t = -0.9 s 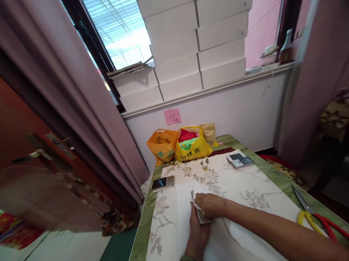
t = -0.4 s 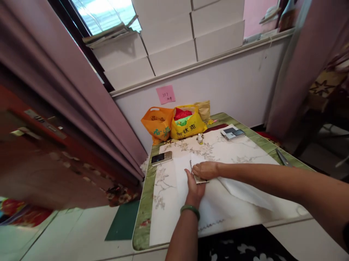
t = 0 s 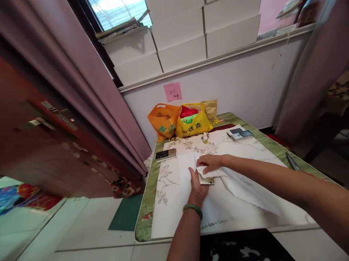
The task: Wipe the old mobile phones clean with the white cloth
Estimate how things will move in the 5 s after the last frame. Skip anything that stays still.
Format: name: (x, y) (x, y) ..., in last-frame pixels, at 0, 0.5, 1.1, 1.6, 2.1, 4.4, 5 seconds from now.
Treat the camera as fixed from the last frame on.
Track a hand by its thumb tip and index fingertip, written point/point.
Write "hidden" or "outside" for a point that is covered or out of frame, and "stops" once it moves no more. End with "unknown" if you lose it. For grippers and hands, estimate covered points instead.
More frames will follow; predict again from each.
gold mobile phone with a printed back: (205, 177) (205, 173) (205, 168) (206, 168) (198, 167) (198, 171) (206, 177)
white cloth: (229, 181) (226, 182) (224, 178) (226, 185) (225, 196) (221, 190) (225, 187)
left hand: (191, 166)/(203, 162) (199, 164)/(205, 161) (198, 163)/(205, 161) (199, 162)/(206, 161) (192, 165)/(199, 160) (188, 166)/(198, 161) (195, 163)/(206, 161)
right hand: (205, 172)/(201, 168) (207, 168)/(207, 168) (206, 151)/(202, 150) (202, 150)/(202, 154) (205, 168)/(204, 157) (203, 162)/(204, 158) (195, 160)/(196, 156)

